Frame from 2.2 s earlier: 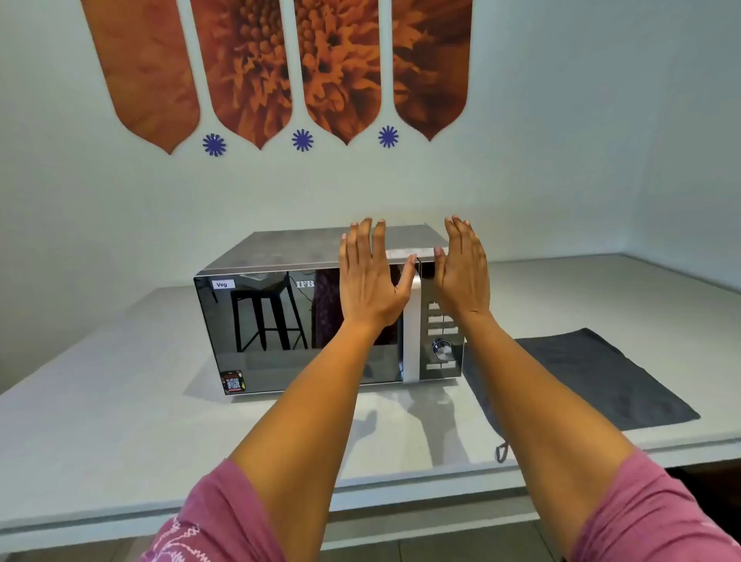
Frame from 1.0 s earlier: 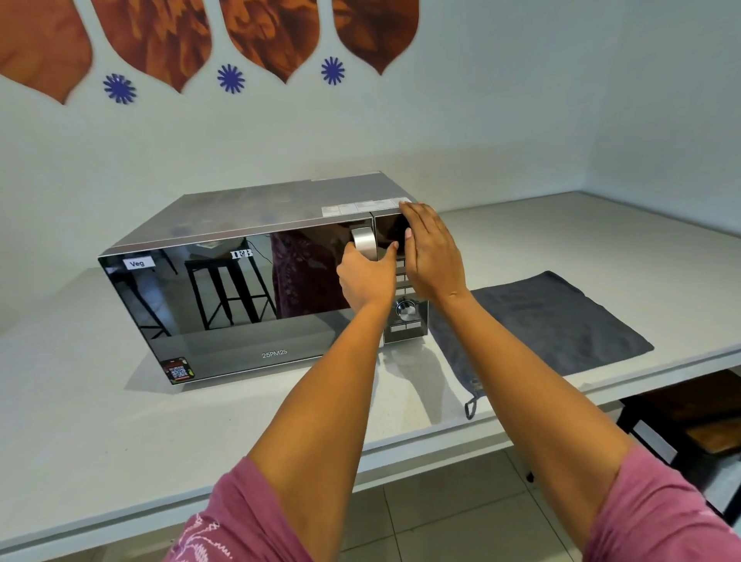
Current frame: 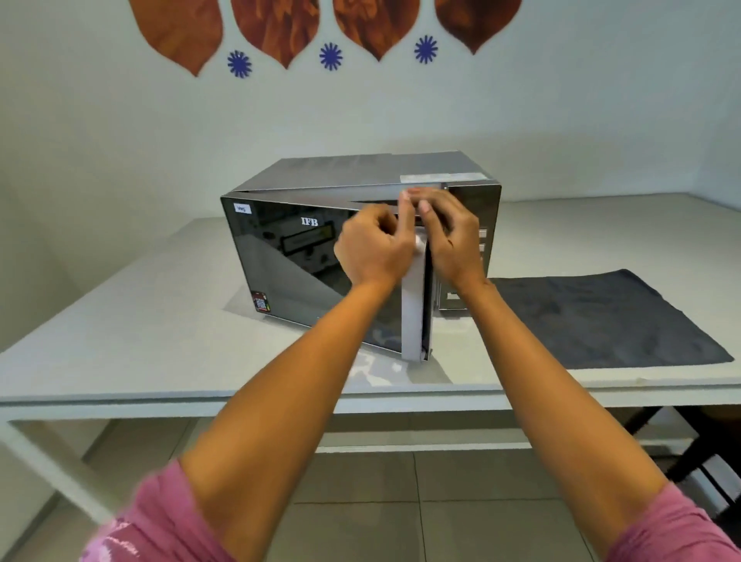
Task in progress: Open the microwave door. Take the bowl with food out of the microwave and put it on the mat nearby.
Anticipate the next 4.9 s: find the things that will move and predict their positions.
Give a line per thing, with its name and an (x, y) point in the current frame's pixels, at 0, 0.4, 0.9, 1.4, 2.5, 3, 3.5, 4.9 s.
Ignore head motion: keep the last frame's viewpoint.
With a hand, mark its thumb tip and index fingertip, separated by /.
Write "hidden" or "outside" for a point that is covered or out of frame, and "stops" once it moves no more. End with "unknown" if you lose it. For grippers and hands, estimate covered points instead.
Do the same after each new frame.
microwave door with silver handle: (322, 272) (314, 289) (258, 323) (195, 331) (169, 333) stops
left hand: (400, 190)/(393, 237) (342, 215)/(317, 228) (250, 250)/(223, 214) (207, 253)/(153, 234) (306, 271)/(271, 230) (333, 243)/(306, 233) (323, 231)/(329, 243) (319, 232)/(328, 242)
right hand: (424, 203)/(409, 199) (402, 234)/(378, 233) (263, 314)/(234, 287) (113, 361)/(70, 317) (312, 296)/(310, 265) (368, 260)/(365, 247) (383, 239)/(373, 244) (396, 234)/(378, 246)

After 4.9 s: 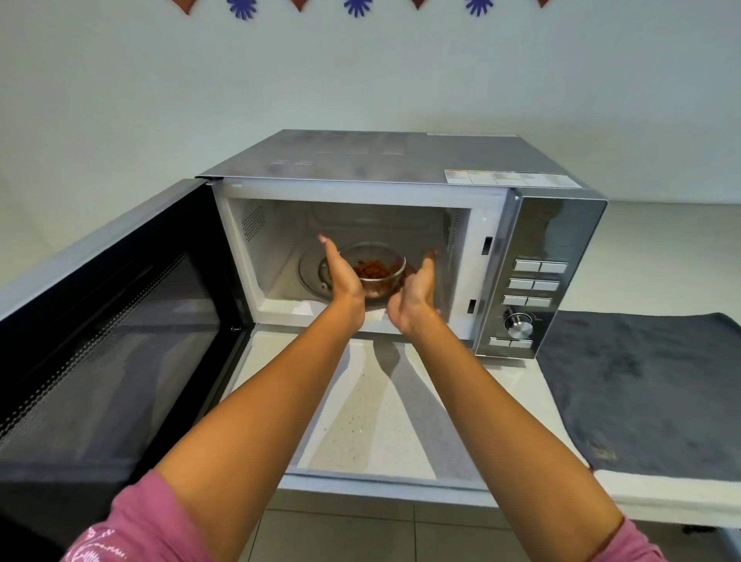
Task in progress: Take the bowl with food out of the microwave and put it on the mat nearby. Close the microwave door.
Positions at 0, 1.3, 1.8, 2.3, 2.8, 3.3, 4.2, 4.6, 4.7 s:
microwave door with silver handle: (116, 353) (116, 353) (116, 353) (116, 353) (116, 353) (116, 353) (150, 354) (240, 353) (279, 341)
glass bowl with food: (373, 271) (618, 383) (698, 374) stops
left hand: (323, 239)/(335, 248) (584, 350)/(633, 364) (656, 330)/(697, 345) (665, 327)/(692, 340) (738, 308)/(706, 273) (583, 282)/(532, 230) (200, 308)/(118, 257) (268, 256)/(237, 251) (304, 252)/(276, 249)
right hand: (429, 248)/(400, 257) (734, 390)/(641, 373) outside/(727, 374) outside/(729, 366) outside (712, 295)/(681, 263) (393, 300)/(350, 280) (349, 292)/(293, 287) (368, 286)/(305, 285)

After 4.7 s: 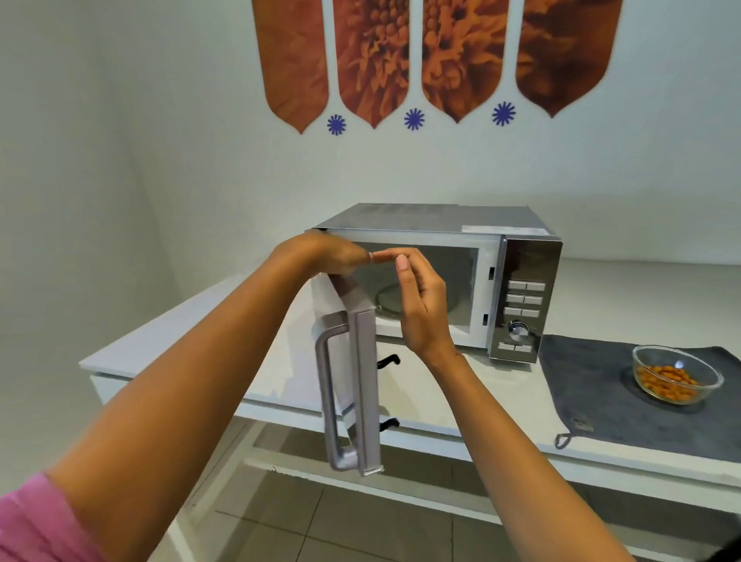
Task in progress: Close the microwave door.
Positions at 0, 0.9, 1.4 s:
microwave door with silver handle: (344, 342) (383, 299) (387, 291)
left hand: (374, 257)/(358, 260) (431, 236)/(425, 225) (443, 232)/(428, 217)
right hand: (402, 259)/(377, 260) (470, 239)/(482, 228) (458, 227)/(487, 213)

